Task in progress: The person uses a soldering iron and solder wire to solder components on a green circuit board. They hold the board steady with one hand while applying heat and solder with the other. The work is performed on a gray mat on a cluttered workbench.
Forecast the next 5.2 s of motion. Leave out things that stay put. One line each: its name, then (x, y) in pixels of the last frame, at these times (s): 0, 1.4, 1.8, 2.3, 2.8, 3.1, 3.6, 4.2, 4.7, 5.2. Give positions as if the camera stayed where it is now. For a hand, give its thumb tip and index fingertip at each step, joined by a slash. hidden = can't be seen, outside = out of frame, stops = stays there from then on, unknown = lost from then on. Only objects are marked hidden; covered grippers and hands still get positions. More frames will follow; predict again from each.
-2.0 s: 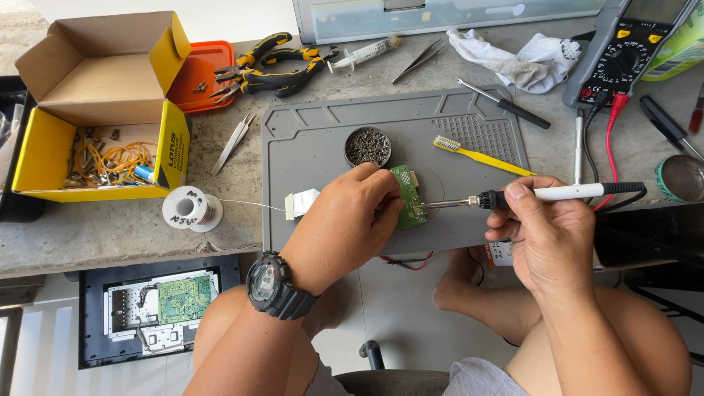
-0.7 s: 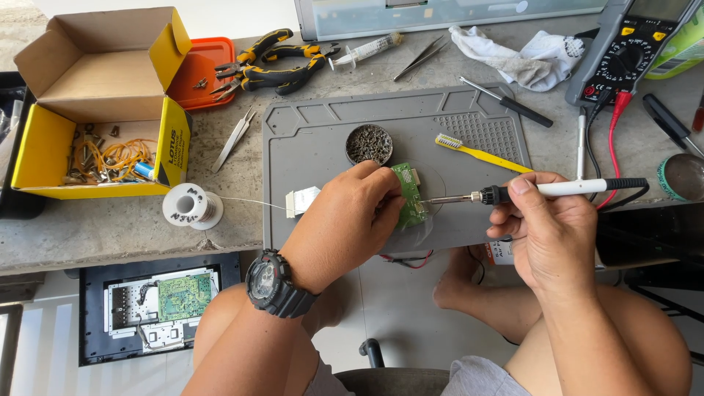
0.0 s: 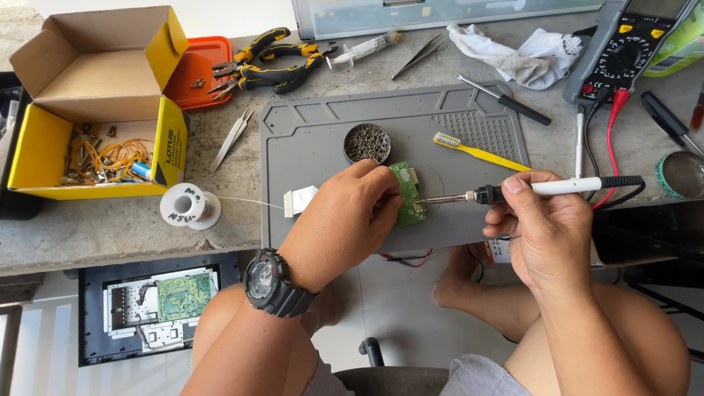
right hand: (510, 180)/(511, 182) (511, 182)/(513, 182) (511, 182)/(514, 180) (511, 184)/(514, 179) (510, 185)/(513, 181) (508, 191)/(510, 184) stops

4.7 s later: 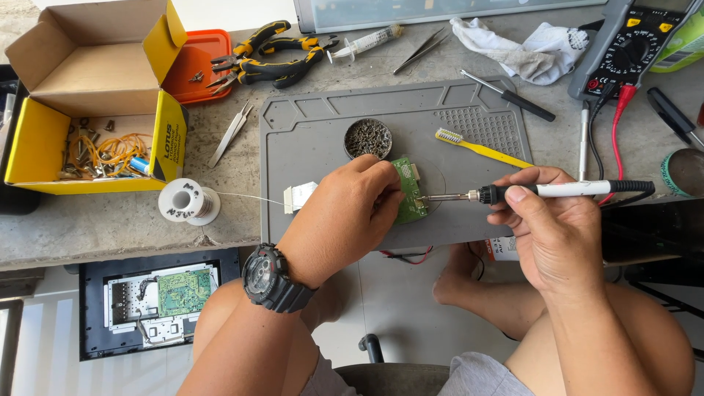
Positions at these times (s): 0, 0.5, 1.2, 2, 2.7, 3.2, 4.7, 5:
right hand: (511, 190)/(514, 181) (511, 189)/(513, 180) (511, 188)/(514, 179) (510, 189)/(513, 180) (511, 192)/(526, 169) (509, 193)/(532, 169) (514, 196)/(533, 180) (515, 197)/(533, 180)

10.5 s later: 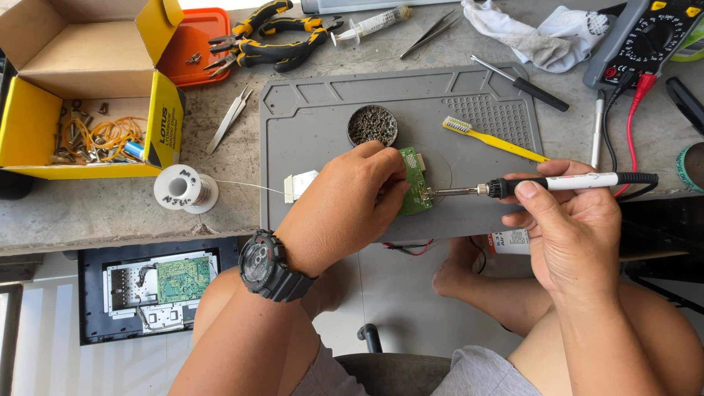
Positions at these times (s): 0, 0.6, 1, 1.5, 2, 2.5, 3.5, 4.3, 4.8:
white and black soldering iron: (542, 185) (540, 184) (541, 184) (541, 184) (542, 183) (547, 184) (651, 200) (534, 129) (472, 147)
left hand: (400, 184)/(395, 190) (399, 184)/(393, 190) (400, 184)/(393, 190) (400, 183)/(394, 189) (400, 184)/(394, 190) (400, 184)/(392, 191) (276, 121)/(269, 126) (333, 134)/(331, 137) (329, 136)/(328, 139)
right hand: (524, 184)/(543, 169) (523, 185)/(541, 169) (523, 184)/(542, 169) (523, 184)/(541, 169) (524, 183)/(543, 168) (530, 183)/(547, 168) (619, 195)/(680, 187) (524, 118)/(528, 115) (444, 149)/(469, 120)

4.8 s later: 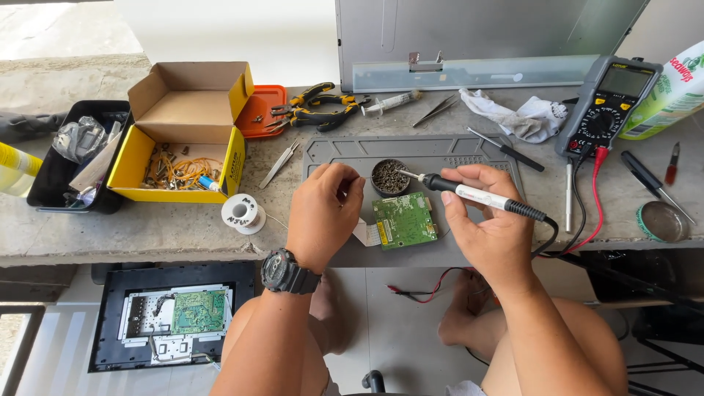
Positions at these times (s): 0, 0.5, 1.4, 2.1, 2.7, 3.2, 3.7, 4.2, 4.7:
white and black soldering iron: (464, 191) (491, 188) (516, 182) (474, 184) (525, 195) (545, 221) (540, 210) (536, 203) (526, 203)
solder wire on white spool: (243, 213) (243, 214) (245, 214) (245, 213) (246, 213) (249, 212) stops
left hand: (356, 179)/(354, 182) (352, 180)/(354, 180) (365, 180)/(363, 177) (362, 178)/(360, 185) (387, 202)/(386, 200) (410, 218)/(408, 222) stops
right hand: (444, 192)/(462, 171) (473, 187)/(491, 169) (515, 173)/(519, 174) (457, 185)/(477, 180) (520, 189)/(526, 187) (527, 213)/(541, 217) (523, 205)/(539, 203) (520, 197)/(535, 194) (511, 198)/(528, 195)

